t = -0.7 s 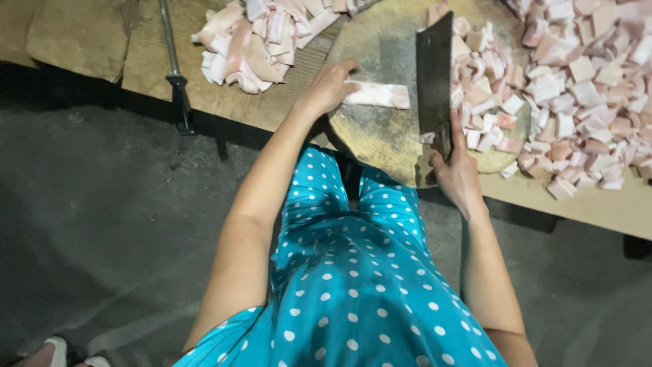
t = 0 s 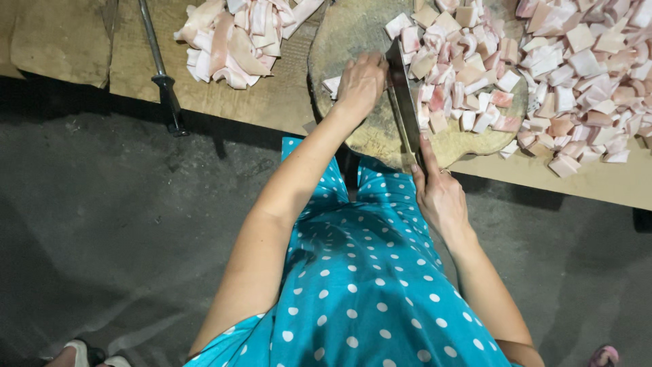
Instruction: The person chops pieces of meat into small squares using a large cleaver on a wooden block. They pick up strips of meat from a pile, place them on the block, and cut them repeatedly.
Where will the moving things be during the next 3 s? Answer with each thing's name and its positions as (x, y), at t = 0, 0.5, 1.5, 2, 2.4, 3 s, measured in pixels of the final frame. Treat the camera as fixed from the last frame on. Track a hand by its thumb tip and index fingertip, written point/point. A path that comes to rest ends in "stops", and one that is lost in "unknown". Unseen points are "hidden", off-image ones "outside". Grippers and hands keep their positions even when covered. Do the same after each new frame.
large metal cleaver: (403, 97) (396, 57) (388, 87) (382, 62) (370, 39) (398, 56)
left hand: (380, 76)/(383, 68) (381, 86)/(380, 82) (373, 83)/(366, 73) (368, 83)/(368, 81) (365, 94)/(366, 75) (371, 93)/(369, 71)
right hand: (415, 170)/(428, 135) (408, 129)/(422, 87) (407, 157)/(415, 119) (397, 135)/(409, 93) (389, 99)/(401, 55) (413, 139)/(424, 101)

